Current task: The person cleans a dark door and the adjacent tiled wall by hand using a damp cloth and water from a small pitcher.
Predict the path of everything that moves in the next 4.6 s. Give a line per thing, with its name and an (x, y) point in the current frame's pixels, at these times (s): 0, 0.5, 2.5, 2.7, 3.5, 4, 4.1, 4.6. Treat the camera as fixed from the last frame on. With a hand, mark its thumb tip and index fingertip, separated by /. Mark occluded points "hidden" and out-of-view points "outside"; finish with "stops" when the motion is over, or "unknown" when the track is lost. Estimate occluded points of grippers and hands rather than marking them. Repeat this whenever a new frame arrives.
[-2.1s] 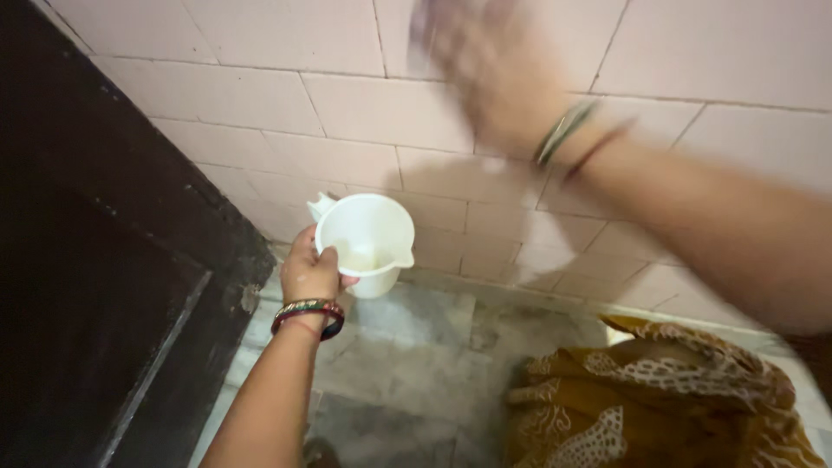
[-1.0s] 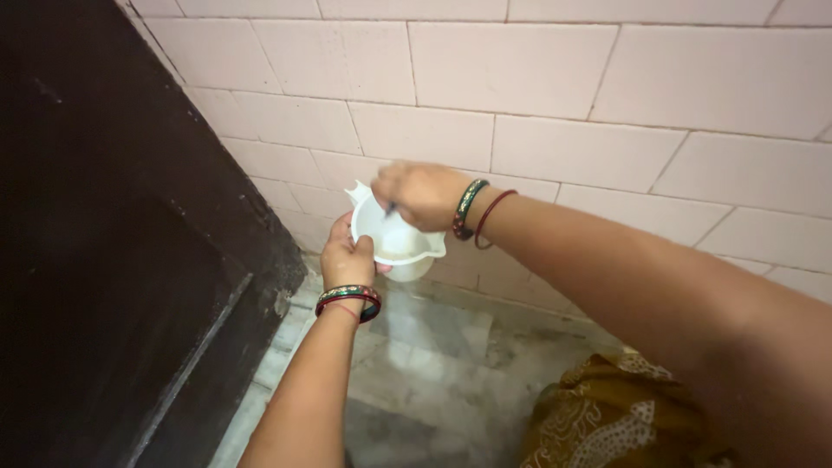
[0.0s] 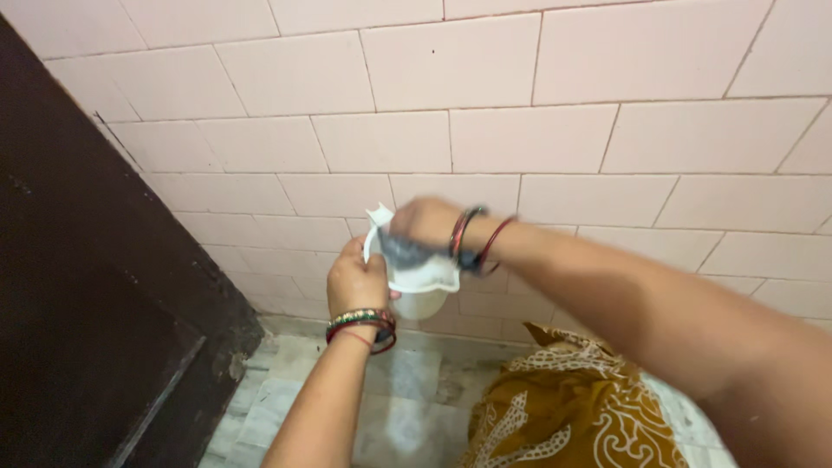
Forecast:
white plastic pitcher: (413, 266) (429, 270) (395, 296) (404, 296) (413, 300) (459, 264) (468, 262) (497, 259)
blue-grey scrubbing cloth: (406, 251) outside (420, 111) (444, 71) outside (469, 163) (470, 178) (484, 235)
left hand: (375, 253)/(379, 238) (387, 262)/(396, 249) (361, 303)/(357, 281) (371, 299)/(370, 277) (378, 299)/(382, 272) (422, 259)/(425, 238) (431, 254)/(437, 234) (465, 241)/(464, 209)
right hand: (396, 228)/(403, 234) (515, 92)/(485, 61) (445, 103)/(416, 75) unknown

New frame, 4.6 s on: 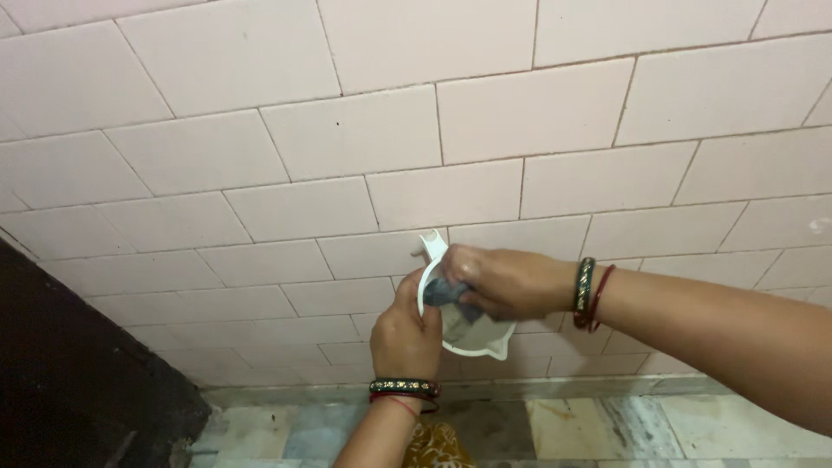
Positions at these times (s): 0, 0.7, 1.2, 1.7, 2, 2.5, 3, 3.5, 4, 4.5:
white plastic pitcher: (465, 316) (487, 320) (477, 336) (454, 355) (453, 356) (459, 351) (510, 342) (535, 346) (566, 349) (583, 351)
blue-grey scrubbing cloth: (449, 294) (484, 366) (457, 145) (441, 201) (429, 186) (516, 21) (521, 266) (564, 237) (653, 109) (708, 69)
left hand: (431, 302)/(426, 269) (451, 323)/(444, 293) (435, 330)/(441, 316) (418, 347)/(419, 328) (412, 346)/(412, 326) (422, 344)/(426, 325) (473, 332)/(481, 314) (498, 332)/(504, 315) (527, 333)/(533, 315) (545, 331)/(550, 314)
right hand: (470, 303)/(455, 285) (454, 353)/(452, 343) (463, 164)/(458, 147) (455, 213)/(439, 199) (453, 200)/(433, 164) (524, 91)/(497, 64) (542, 260)/(500, 253) (593, 236)/(565, 220) (645, 146)/(650, 94) (711, 99)/(730, 29)

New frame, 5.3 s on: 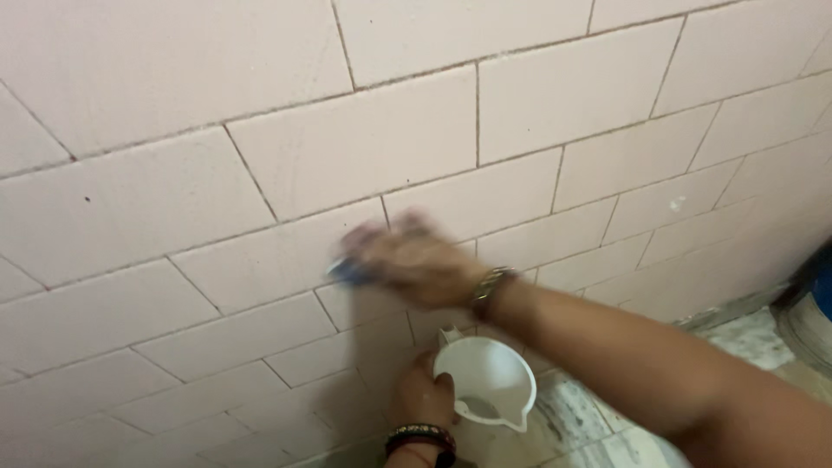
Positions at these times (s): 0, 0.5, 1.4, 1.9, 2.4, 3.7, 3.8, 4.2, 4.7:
white plastic pitcher: (486, 387) (478, 386) (468, 356) (481, 343) (485, 333) (483, 305) (480, 305) (439, 312) (340, 313)
blue-grey scrubbing cloth: (354, 269) (497, 226) (514, 64) (386, 284) hidden (469, 320) (467, 324) (437, 313) (324, 302)
left hand: (441, 373)/(442, 353) (432, 375)/(437, 356) (424, 354)/(425, 330) (433, 339)/(436, 310) (428, 327)/(436, 296) (434, 299)/(428, 269) (433, 301)/(426, 270) (386, 297)/(391, 270) (282, 292)/(298, 270)
right hand: (391, 268)/(374, 248) (506, 238)/(498, 193) (522, 132)/(503, 97) (405, 268)/(353, 271) unknown

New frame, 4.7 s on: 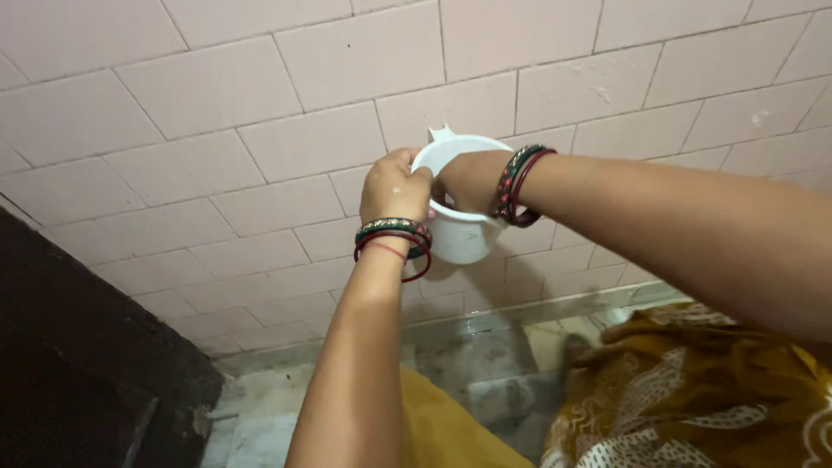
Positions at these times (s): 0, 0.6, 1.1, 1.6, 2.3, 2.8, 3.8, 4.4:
white plastic pitcher: (462, 195) (583, 217) (596, 250) (608, 243) (589, 257) (595, 261) (605, 264) (569, 257)
blue-grey scrubbing cloth: (442, 195) (542, 241) (576, 283) (563, 269) (559, 286) (542, 282) hidden (553, 243)
left hand: (422, 170)/(432, 158) (542, 205)/(544, 186) (558, 230)/(561, 208) (570, 235)/(566, 214) (555, 244)/(552, 225) (560, 251)/(557, 232) (569, 256)/(567, 234) (534, 243)/(534, 227)
right hand: (456, 215)/(447, 210) (540, 244)/(541, 246) (564, 267)/(567, 258) (573, 275)/(579, 273) (572, 284)/(571, 278) (542, 289)/(545, 293) (551, 288)/(553, 284) (556, 260)/(545, 245)

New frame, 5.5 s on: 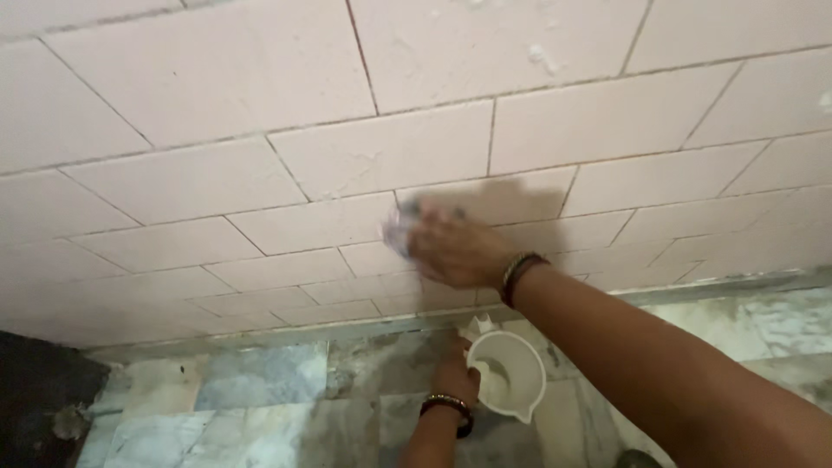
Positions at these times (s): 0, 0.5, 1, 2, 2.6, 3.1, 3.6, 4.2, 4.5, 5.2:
white plastic pitcher: (504, 373) (464, 366) (469, 338) outside outside outside outside hidden hidden hidden
blue-grey scrubbing cloth: (404, 229) (399, 200) (473, 261) outside outside outside outside hidden hidden hidden
left hand: (467, 373)/(463, 348) (432, 368)/(426, 350) (438, 339)/(426, 319) outside outside outside outside unknown
right hand: (426, 251)/(400, 225) (418, 208)/(397, 182) (483, 296)/(477, 292) outside outside outside outside unknown

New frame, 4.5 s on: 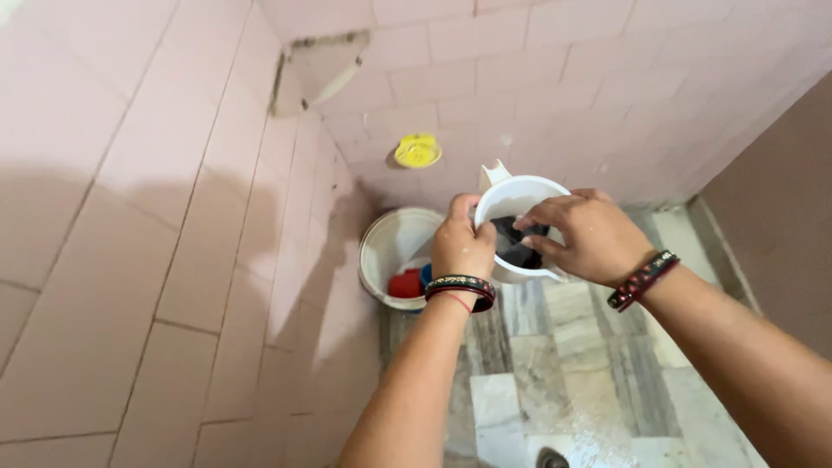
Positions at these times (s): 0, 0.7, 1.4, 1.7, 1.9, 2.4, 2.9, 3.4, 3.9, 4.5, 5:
white plastic pitcher: (521, 225) (571, 251) (617, 133) (590, 125) (560, 137) (523, 165) (521, 159) (542, 170) (545, 170) (542, 165) (542, 163)
blue-grey scrubbing cloth: (516, 242) (563, 261) (610, 139) (585, 132) (557, 146) (522, 177) (516, 168) (541, 178) (543, 179) (540, 172) (538, 169)
left hand: (483, 223)/(477, 203) (533, 246)/(519, 227) (584, 132)/(569, 115) (561, 132)/(546, 114) (534, 147)/(518, 129) (505, 176)/(488, 160) (498, 178)/(480, 160) (518, 181)/(501, 162) (524, 185)/(505, 166) (521, 177)/(501, 159) (519, 175)/(497, 157)
right hand: (530, 244)/(523, 229) (640, 177)/(634, 162) outside outside outside (508, 141)/(500, 148) (541, 130)/(532, 128) (621, 5)/outside outside outside outside

